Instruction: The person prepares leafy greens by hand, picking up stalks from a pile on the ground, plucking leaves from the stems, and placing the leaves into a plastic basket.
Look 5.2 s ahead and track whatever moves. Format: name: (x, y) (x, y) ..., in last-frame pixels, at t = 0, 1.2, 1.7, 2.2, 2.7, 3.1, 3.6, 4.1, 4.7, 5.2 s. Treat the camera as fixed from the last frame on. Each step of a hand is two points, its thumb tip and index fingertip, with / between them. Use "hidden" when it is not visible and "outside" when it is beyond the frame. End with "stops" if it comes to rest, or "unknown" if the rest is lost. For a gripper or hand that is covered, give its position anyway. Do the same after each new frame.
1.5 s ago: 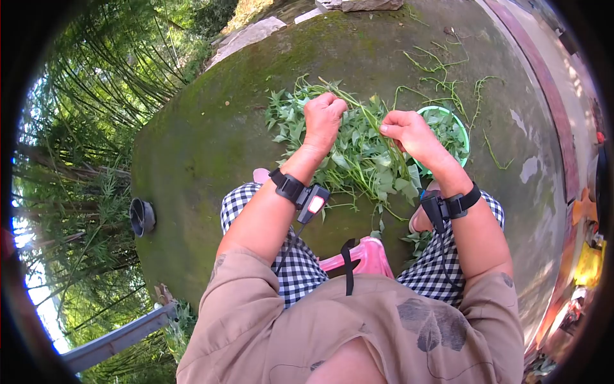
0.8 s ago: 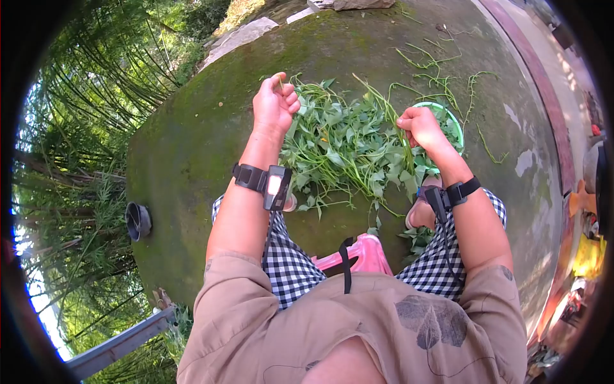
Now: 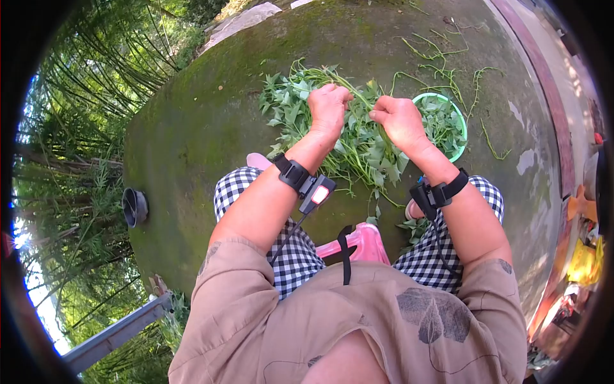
long leafy vine: (376, 120) (417, 105) (392, 97) (373, 108) (379, 115) (408, 112) (374, 116) (369, 121) (372, 121) (403, 108)
bunch of leaf stalks: (334, 101) (294, 89) (346, 102) (341, 109) (337, 110) (288, 96) (348, 120) (344, 120) (347, 120) (294, 90)
left hand: (347, 94)/(347, 99) (283, 79)/(287, 79) (337, 88)/(345, 88) (361, 97)/(358, 100) (336, 95)/(340, 96) (273, 67)/(282, 63) (366, 107)/(364, 110) (351, 103)/(349, 110) (357, 109)/(358, 114) (282, 63)/(293, 62)
right hand: (372, 115)/(377, 114) (418, 95)/(417, 100) (401, 92)/(396, 98) (375, 102)/(374, 108) (375, 107)/(374, 115) (409, 101)/(407, 106) (374, 109)/(376, 116) (366, 110)/(370, 119) (368, 114)/(373, 122) (405, 96)/(405, 103)

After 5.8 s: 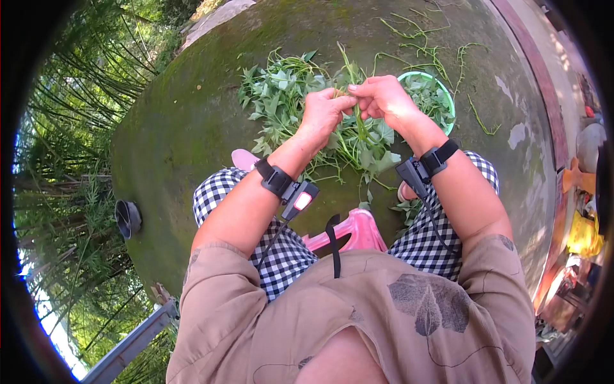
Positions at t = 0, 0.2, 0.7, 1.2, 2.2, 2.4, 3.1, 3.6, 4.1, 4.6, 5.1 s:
long leafy vine: (357, 101) (348, 100) (350, 99) (342, 102) (403, 84) (401, 84) (351, 96) (345, 101) (354, 97) (356, 101) (392, 97)
bunch of leaf stalks: (338, 108) (332, 109) (331, 109) (321, 107) (260, 75) (288, 90) (333, 118) (332, 118) (333, 114) (317, 107) (264, 85)
left hand: (355, 99)/(349, 102) (345, 97)/(341, 101) (348, 102)/(337, 105) (333, 96)/(328, 105) (257, 51)/(263, 50) (291, 55)/(298, 57) (348, 99)/(346, 106) (340, 99)/(336, 106) (349, 98)/(346, 102) (320, 81)/(322, 81) (246, 50)/(254, 50)
right hand: (351, 87)/(360, 96) (351, 92)/(354, 96) (350, 106)/(353, 105) (350, 113)/(356, 107) (406, 74)/(397, 72) (400, 73)/(390, 72) (352, 96)/(357, 97) (349, 107)/(357, 107) (356, 99)/(361, 101) (354, 106)/(360, 107) (391, 92)/(395, 94)

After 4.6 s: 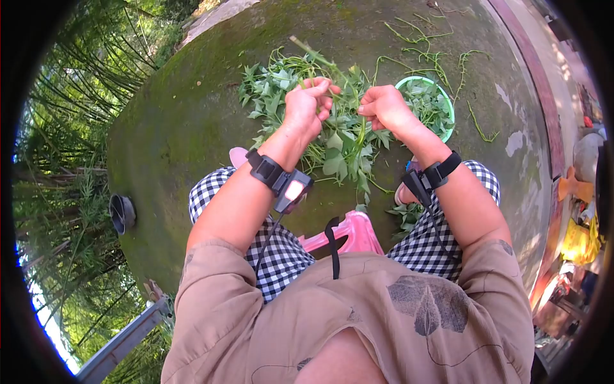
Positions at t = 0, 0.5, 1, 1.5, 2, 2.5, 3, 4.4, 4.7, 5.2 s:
long leafy vine: (360, 104) (396, 101) (369, 85) (363, 94) (361, 93) (383, 84) (378, 83) (375, 97) (397, 97) (376, 96)
bunch of leaf stalks: (321, 108) (269, 83) (339, 115) (338, 119) (336, 121) (319, 104) (341, 123) (323, 115) (288, 96) (344, 121)
left hand: (325, 82)/(327, 82) (253, 46)/(261, 47) (366, 107)/(360, 102) (355, 103)/(357, 103) (350, 105)/(350, 111) (311, 70)/(322, 70) (371, 120)/(364, 109) (325, 85)/(334, 88) (270, 59)/(280, 58) (363, 119)/(361, 120)
right hand: (358, 108)/(364, 109) (395, 96)/(399, 99) (367, 84)/(369, 90) (366, 86)/(366, 88) (354, 97)/(364, 102) (380, 81)/(388, 89) (372, 81)/(386, 88) (374, 97)/(378, 101) (396, 99)/(400, 103) (375, 94)/(378, 97)

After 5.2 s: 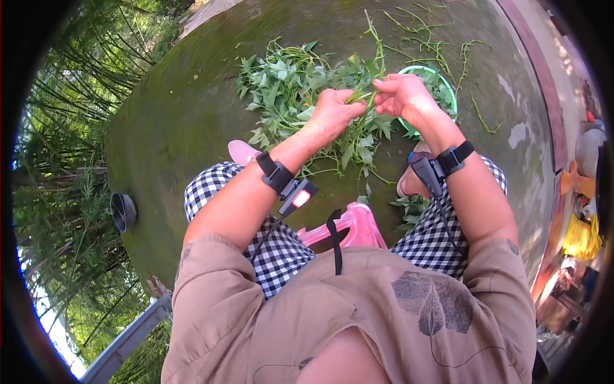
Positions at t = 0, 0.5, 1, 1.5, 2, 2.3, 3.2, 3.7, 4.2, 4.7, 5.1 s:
long leafy vine: (377, 84) (374, 83) (405, 77) (379, 67) (373, 70) (368, 69) (469, 164) (527, 214) hidden hidden hidden
bunch of leaf stalks: (343, 110) (337, 115) (279, 81) (337, 101) (344, 112) (340, 111) (348, 123) (383, 154) (298, 131) (345, 132) (352, 119)
leafy shoot tip: hidden hidden hidden hidden hidden hidden hidden hidden hidden (362, 137) (415, 109)
left hand: (363, 108)/(361, 109) (347, 94)/(342, 100) (260, 55)/(269, 56) (362, 95)/(357, 94) (357, 99)/(360, 104) (347, 93)/(347, 99) (395, 130)/(389, 134) (380, 122)/(381, 133) (285, 94)/(291, 94) (340, 101)/(354, 99) (341, 81)/(358, 78)
right hand: (376, 82)/(379, 86) (369, 79)/(372, 85) (409, 69)/(409, 74) (383, 55)/(383, 62) (373, 64)/(372, 68) (362, 77)/(362, 74) (445, 173)/(448, 162) (515, 208)/(517, 196) (517, 215)/(516, 213) (350, 144)/(363, 126) (405, 103)/(405, 106)

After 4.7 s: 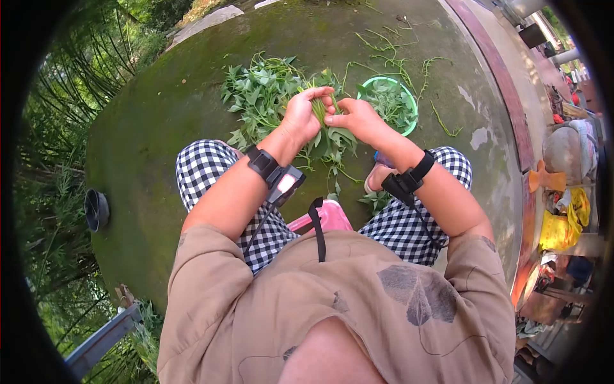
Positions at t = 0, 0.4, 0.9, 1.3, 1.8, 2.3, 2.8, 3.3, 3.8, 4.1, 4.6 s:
bunch of leaf stalks: (322, 115) (327, 107) (334, 105) (329, 106) (303, 79) (328, 85) (308, 71) (322, 91) (332, 99) (323, 109) (323, 102)
leafy shoot tip: (336, 120) (378, 99) (379, 97) hidden hidden hidden hidden hidden hidden hidden hidden
green leaf with stalk: hidden hidden hidden hidden (354, 90) (356, 90) (357, 95) (350, 94) (352, 102) (392, 85) hidden
left hand: (319, 91)/(330, 90) (320, 77)/(333, 77) (327, 73)/(344, 77) (323, 75)/(338, 77) (337, 81)/(338, 77) (347, 93)/(347, 97) (310, 58)/(314, 59) (340, 85)/(341, 86) (345, 97)/(343, 100) (333, 95)/(332, 98) (322, 74)/(325, 76)
right hand: (326, 122)/(337, 113) (370, 93)/(371, 97) (378, 82)/(381, 79) (340, 104)/(343, 97) (364, 91)/(364, 89) (358, 86)/(358, 86) (359, 94)/(362, 91) (356, 94)/(358, 90) (356, 96)/(357, 92) (399, 78)/(401, 77) (346, 85)/(344, 82)

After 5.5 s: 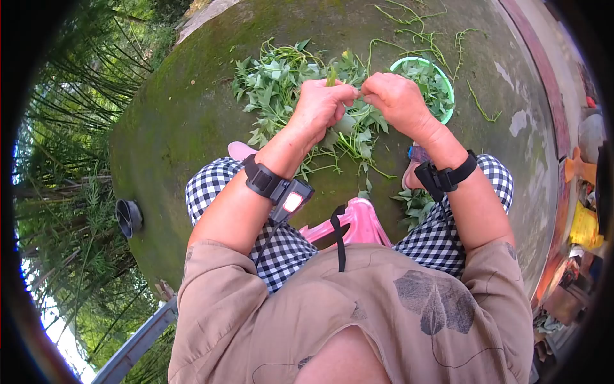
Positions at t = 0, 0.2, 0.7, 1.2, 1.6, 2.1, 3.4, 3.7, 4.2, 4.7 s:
bunch of leaf stalks: (336, 102) (338, 104) (341, 114) (346, 123) (339, 162) (347, 142) (317, 113) (329, 118) (333, 122) (333, 122)
green leaf with stalk: (361, 100) (361, 102) (362, 109) (403, 92) hidden hidden hidden hidden hidden hidden
green leaf with stalk: hidden hidden hidden hidden hidden (375, 122) (374, 137) (384, 134) (375, 137) (361, 130)
left hand: (355, 92)/(354, 96) (356, 94)/(353, 101) (357, 99)/(353, 105) (356, 113)/(352, 119) (364, 171)/(365, 168) (348, 106)/(359, 108) (352, 111)/(346, 107) (349, 124)/(348, 123) (355, 126)/(355, 125) (352, 118)/(347, 123)
right hand: (369, 96)/(369, 90) (367, 100)/(371, 96) (366, 104)/(368, 100) (398, 69)/(398, 70) (454, 81)/(459, 78) (382, 116)/(383, 115) (379, 118)/(377, 118) (375, 121)/(373, 116) (369, 125)/(370, 122) (359, 123)/(362, 120)

